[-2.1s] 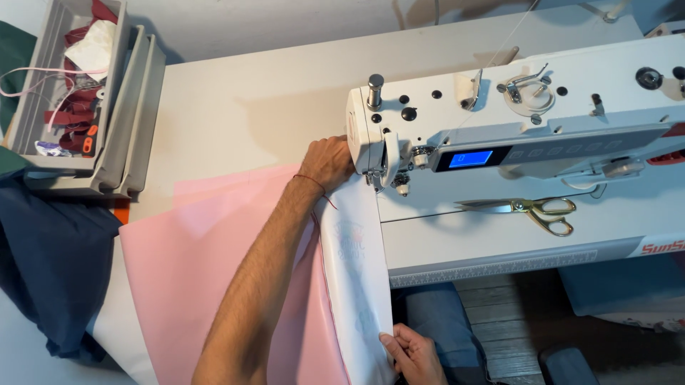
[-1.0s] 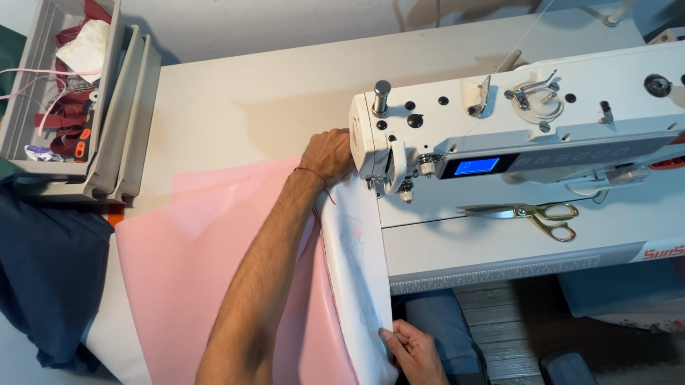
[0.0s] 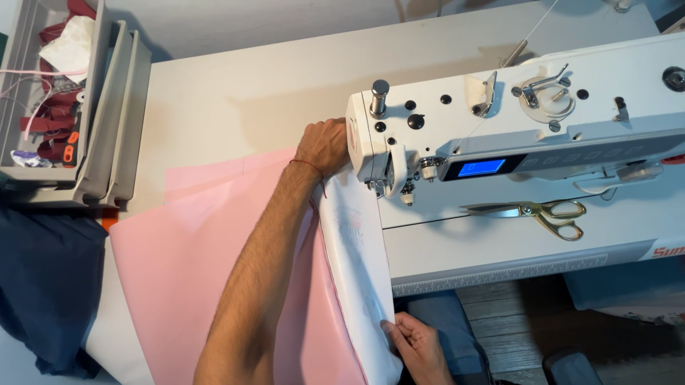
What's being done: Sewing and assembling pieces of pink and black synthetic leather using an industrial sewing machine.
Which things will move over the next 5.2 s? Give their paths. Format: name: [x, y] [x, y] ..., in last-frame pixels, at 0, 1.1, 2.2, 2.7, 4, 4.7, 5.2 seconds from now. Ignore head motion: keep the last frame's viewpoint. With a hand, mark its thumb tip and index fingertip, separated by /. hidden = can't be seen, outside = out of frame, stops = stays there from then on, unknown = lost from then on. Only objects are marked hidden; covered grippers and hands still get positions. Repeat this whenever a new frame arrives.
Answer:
pink, white and black synthetic leather bag piece: [265, 293] [268, 279] [269, 272] [271, 260] [271, 252] stops
left hand: [353, 135]/[345, 144] [356, 128]/[347, 130] [354, 122]/[345, 128] [355, 113]/[356, 115] [359, 117]/[353, 109] [361, 115]/[356, 105] [362, 117]/[358, 105]
right hand: [387, 325]/[381, 327] [393, 312]/[385, 311] [389, 318]/[385, 320] [389, 319]/[390, 314] [374, 349]/[397, 275] [399, 266]/[380, 229] [397, 270]/[378, 229]

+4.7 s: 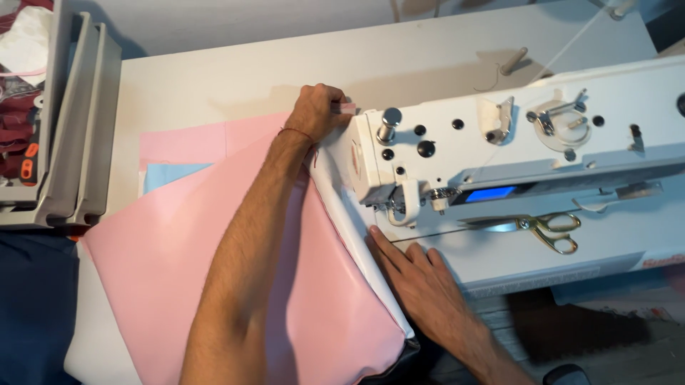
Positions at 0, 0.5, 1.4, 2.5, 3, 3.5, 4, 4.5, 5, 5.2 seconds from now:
pink, white and black synthetic leather bag piece: [262, 265] [260, 262] [260, 253] [255, 251] [243, 266] [232, 229] [236, 217] [230, 231] [229, 237] [234, 236]
left hand: [351, 113]/[346, 102] [353, 115]/[348, 102] [355, 112]/[345, 98] [326, 223]/[316, 205] outside/[227, 376] [375, 358]/[377, 319] [366, 326]/[368, 294] [375, 320]/[378, 298] [380, 316]/[384, 301] [374, 312]/[384, 294]
right hand: [397, 279]/[376, 240] [394, 282]/[374, 239] [394, 277]/[375, 217] [392, 275]/[382, 208] [403, 264]/[382, 202] [375, 259]/[378, 211] [385, 269]/[386, 221] [395, 305]/[401, 282] [382, 304]/[394, 289] [386, 301]/[399, 287]

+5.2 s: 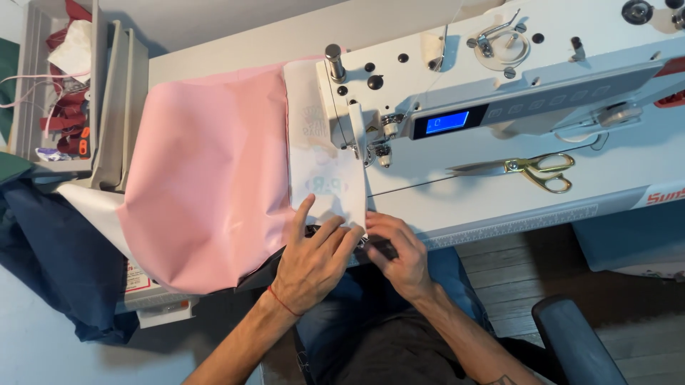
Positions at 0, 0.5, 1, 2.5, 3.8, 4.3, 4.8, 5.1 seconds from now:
pink, white and black synthetic leather bag piece: [223, 180] [220, 172] [227, 179] [230, 177] [219, 202] stops
left hand: [346, 243]/[354, 227] [340, 253]/[349, 238] [360, 270]/[356, 257] [364, 241]/[368, 225] [330, 83]/[317, 57] [338, 72]/[328, 62] stops
right hand: [367, 243]/[375, 227] [356, 250]/[361, 238] [382, 255]/[376, 251] [373, 253]/[377, 234] [372, 257]/[366, 250] [372, 259]/[364, 250] [375, 258]/[368, 248] [376, 260]/[370, 249]

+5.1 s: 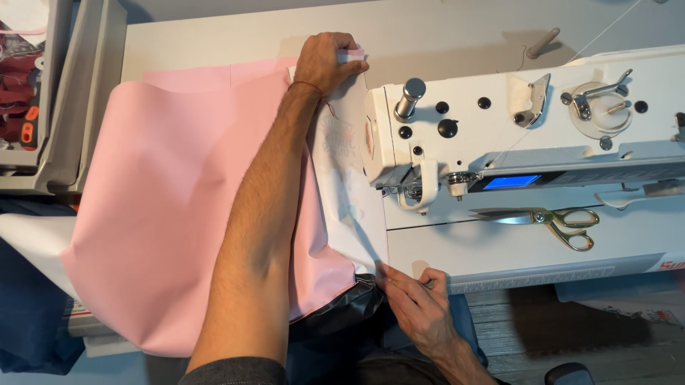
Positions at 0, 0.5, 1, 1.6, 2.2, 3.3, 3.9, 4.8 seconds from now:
pink, white and black synthetic leather bag piece: [214, 209] [215, 208] [214, 198] [216, 179] [218, 167] [223, 155] [226, 150] [240, 133]
left hand: [365, 69]/[354, 58] [363, 66]/[351, 54] [362, 56]/[351, 45] [366, 44]/[354, 32] [365, 31]/[353, 20] [364, 18]/[345, 2] [363, 10]/outside outside
right hand: [389, 294]/[386, 282] [391, 289]/[386, 277] [390, 280]/[384, 264] [395, 268]/[385, 251] [398, 257]/[387, 245] [407, 271]/[392, 243] [411, 269]/[390, 237] [389, 234]/[390, 204]

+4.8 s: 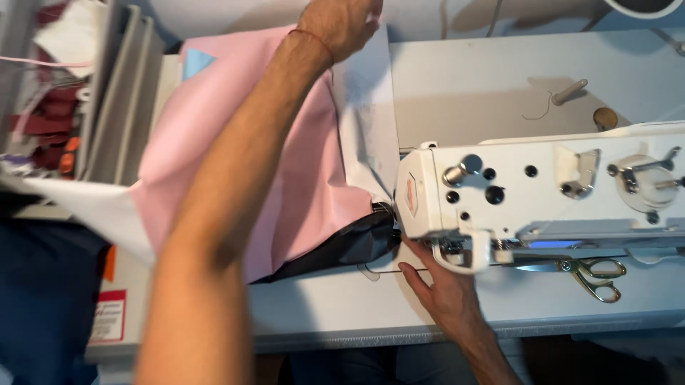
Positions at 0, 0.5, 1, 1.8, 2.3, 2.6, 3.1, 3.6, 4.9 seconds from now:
pink, white and black synthetic leather bag piece: [262, 160] [263, 166] [259, 164] [270, 185] [257, 174] [255, 167] [252, 163] stops
left hand: [369, 26]/[362, 17] [362, 306]/[370, 288] [372, 252]/[393, 240] [389, 279]/[393, 262] [389, 269]/[394, 259] [390, 271]/[395, 257] [389, 266]/[395, 256] [390, 263]/[395, 255] [395, 257]/[396, 251]
right hand: [402, 269]/[404, 238] [393, 246]/[398, 235] [406, 235]/[403, 227] [422, 268]/[409, 244] [427, 271]/[410, 238] [428, 266]/[410, 236] [423, 267]/[410, 233] [421, 265]/[411, 231] [422, 258]/[432, 249]

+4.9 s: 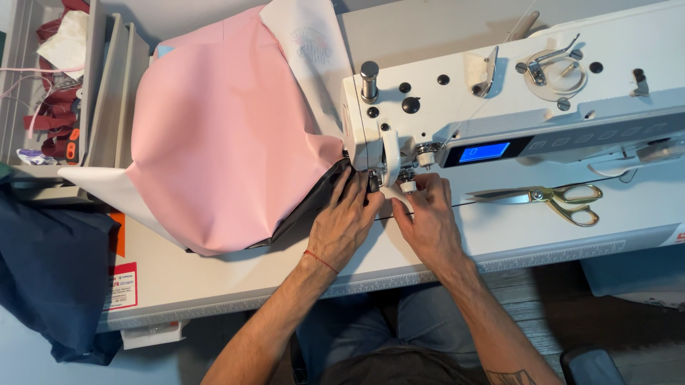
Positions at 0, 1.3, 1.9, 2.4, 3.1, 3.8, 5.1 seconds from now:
pink, white and black synthetic leather bag piece: [225, 135] [221, 139] [222, 140] [193, 164] [255, 298] [278, 318] [257, 299]
left hand: [368, 206]/[367, 199] [339, 193]/[338, 183] [188, 218]/[191, 200] [191, 249]/[191, 231] outside/[346, 376] [346, 242]/[351, 239] [359, 225]/[352, 205]
right hand: [393, 204]/[403, 196] [330, 270]/[325, 250] [274, 239]/[278, 216] [253, 286]/[255, 239] [342, 303]/[339, 282] [372, 294]/[365, 293] [349, 309]/[370, 317]

